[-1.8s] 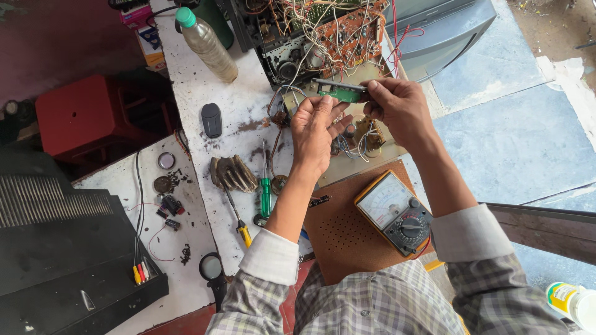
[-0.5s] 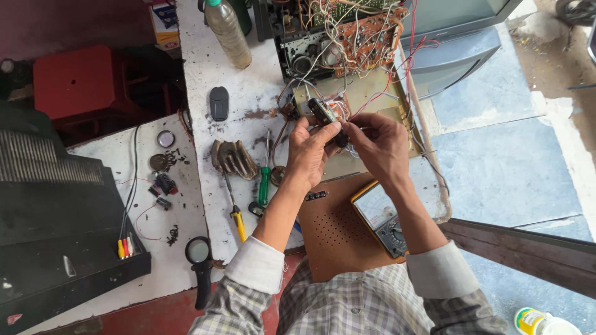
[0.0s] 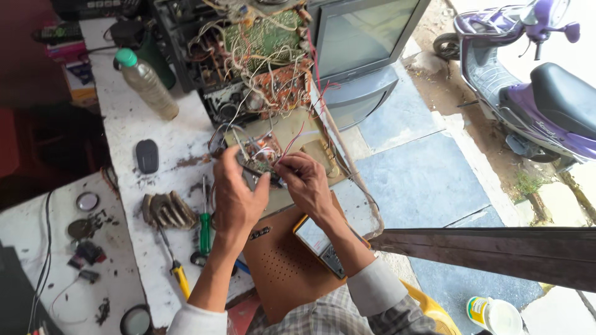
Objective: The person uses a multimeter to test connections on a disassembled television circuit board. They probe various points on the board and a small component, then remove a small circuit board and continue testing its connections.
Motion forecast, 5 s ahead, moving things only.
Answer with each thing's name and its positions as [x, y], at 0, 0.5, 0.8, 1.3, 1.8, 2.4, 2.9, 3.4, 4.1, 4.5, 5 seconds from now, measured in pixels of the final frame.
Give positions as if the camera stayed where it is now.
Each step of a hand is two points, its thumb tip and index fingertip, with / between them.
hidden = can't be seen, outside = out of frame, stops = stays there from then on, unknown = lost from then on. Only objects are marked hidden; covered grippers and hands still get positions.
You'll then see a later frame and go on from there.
green circuit module with black faceplate: [261, 170] [278, 190] [291, 202] [309, 207] [308, 208] [309, 207] [308, 215] stops
small square circuit board with sockets: hidden hidden hidden hidden hidden hidden hidden [223, 166] [238, 172] stops
left hand: [266, 176]/[243, 155] [277, 201]/[263, 178] [275, 214]/[270, 186] [292, 209]/[289, 192] [288, 209]/[290, 198] [285, 214]/[281, 197] [206, 264]/[192, 247] [212, 215]/[203, 199] [234, 154]/[233, 154] [229, 160]/[234, 153] [232, 156]/[238, 157]
right hand: [278, 168]/[279, 166] [295, 175]/[294, 178] [307, 186]/[304, 190] [323, 193]/[322, 195] [325, 195]/[325, 193] [339, 204]/[341, 195] [354, 205]/[356, 202] [348, 207]/[350, 205] [385, 223]/[387, 224] [371, 223]/[373, 223] [359, 228]/[363, 227]

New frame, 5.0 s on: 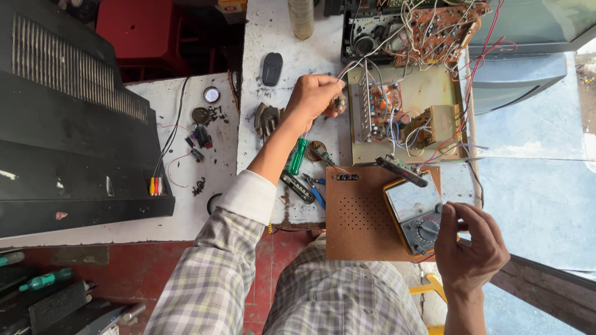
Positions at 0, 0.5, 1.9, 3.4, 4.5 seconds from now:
small square circuit board with sockets: [339, 103] [368, 92] [368, 78] [407, 106] [441, 127]
left hand: [342, 84]/[346, 89] [367, 77]/[372, 68] [362, 77]/[365, 62] [419, 116]/[418, 105] [449, 132]/[455, 124]
right hand: [447, 206]/[451, 208] [393, 177]/[398, 167] [380, 73]/[381, 71] [484, 70]/[486, 57] [469, 155]/[459, 153]

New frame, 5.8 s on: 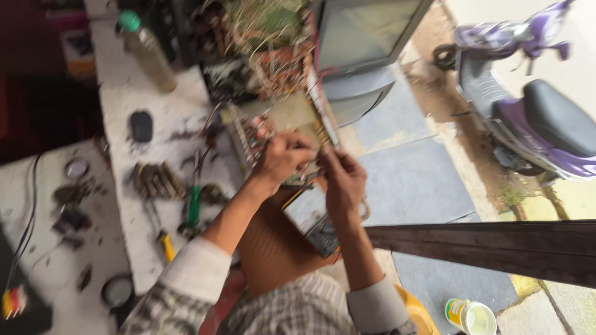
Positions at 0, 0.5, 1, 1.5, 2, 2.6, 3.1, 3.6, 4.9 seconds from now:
thin white and blue wires: [317, 152] [321, 148] [322, 147] [328, 150] [329, 141] [337, 138] [334, 128] [337, 125] [340, 133]
left hand: [314, 154]/[313, 153] [316, 147]/[315, 145] [317, 147]/[318, 147] [321, 155]/[320, 154] [325, 147]/[325, 145] [330, 141]/[329, 140] [329, 136]/[330, 134] [333, 133]/[333, 129] [335, 139]/[335, 139]
right hand: [327, 151]/[322, 150] [334, 147]/[328, 143] [338, 148]/[329, 147] [348, 141]/[335, 145] [339, 150]/[338, 153] [228, 223]/[220, 204] [221, 204]/[224, 183] [218, 188]/[224, 164] [216, 193]/[216, 176]

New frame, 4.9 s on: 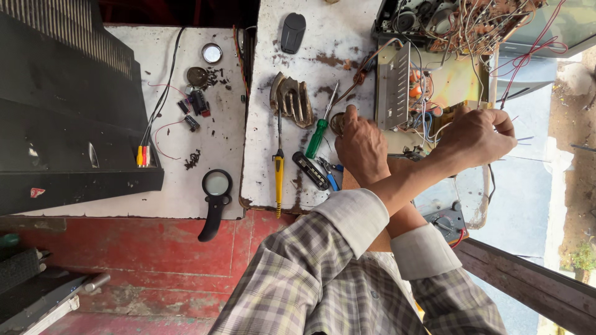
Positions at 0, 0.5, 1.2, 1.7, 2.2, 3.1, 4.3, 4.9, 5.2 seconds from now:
small square circuit board with sockets: hidden hidden hidden hidden hidden hidden [475, 109] [375, 85] [372, 75]
round tin of solder flux: [340, 123] [343, 124] [408, 205] [487, 169] [486, 169] [370, 223] [364, 203] stops
thin white and blue wires: [522, 140] [523, 140] [526, 158] [516, 180] [513, 177] hidden [507, 150] stops
left hand: [511, 143]/[508, 143] [512, 142]/[509, 141] [501, 150]/[497, 150] [487, 168]/[487, 162] [486, 165]/[484, 159] [492, 133]/[467, 136] [404, 104]/[406, 90] [262, 181]/[261, 170] [264, 201]/[261, 191]
right hand: [339, 135]/[350, 119] [346, 134]/[346, 116] [404, 216]/[423, 190] [478, 178]/[517, 161] [478, 177]/[519, 161] [369, 236]/[385, 212] [471, 121]/[476, 111] [370, 93]/[375, 92] [366, 84]/[370, 84]

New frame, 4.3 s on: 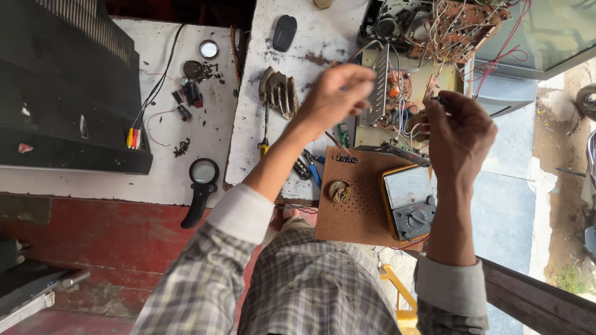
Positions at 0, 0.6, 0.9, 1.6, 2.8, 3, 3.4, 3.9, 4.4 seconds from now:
small square circuit board with sockets: [432, 91] [348, 73] [346, 65] [445, 100] hidden hidden [454, 54] [510, 74] [501, 86]
yellow soldering iron: [264, 148] [264, 148] [264, 148] [264, 148] [272, 170] [256, 180] [290, 197] [531, 204] [488, 144]
left hand: [369, 86]/[374, 76] [239, 159]/[240, 151] [240, 181]/[238, 171] [444, 101]/[473, 77] [446, 57]/[447, 65] unknown
right hand: [428, 101]/[434, 94] [343, 80]/[349, 80] [340, 73]/[345, 74] [457, 97]/[453, 92] [274, 213]/[268, 198] [260, 202]/[249, 180] [288, 229]/[294, 220] [524, 209]/[529, 206] [461, 129]/[489, 137]

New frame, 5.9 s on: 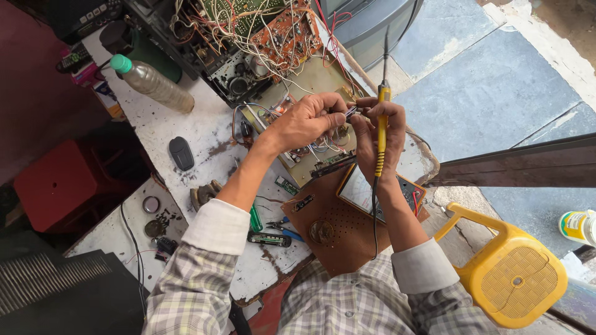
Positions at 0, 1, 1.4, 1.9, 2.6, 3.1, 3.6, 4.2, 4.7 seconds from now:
small square circuit board with sockets: [352, 110] [340, 103] [338, 105] [339, 108] [339, 105] [333, 106] [334, 104] stops
yellow soldering iron: [384, 102] [376, 97] [370, 93] [359, 91] [352, 89] [366, 87] [367, 86] [367, 86] [354, 87]
thin white and blue wires: [351, 113] [332, 121] [330, 125] [329, 129] [331, 134] [323, 127] [330, 123] [330, 127] [336, 126]
left hand: [345, 116]/[346, 118] [323, 125]/[324, 119] [322, 128]/[322, 127] [325, 130]/[323, 128] [324, 137]/[321, 135] [318, 130]/[317, 132] [322, 126]/[319, 124] [322, 127]/[321, 126] [332, 134]/[327, 131]
right hand: [355, 117]/[374, 108] [355, 107]/[367, 105] [351, 108]/[367, 102] [347, 106]/[361, 99] [343, 103]/[355, 96] [349, 102]/[363, 98] [349, 101]/[363, 96] [349, 100]/[362, 96] [346, 100]/[359, 93]

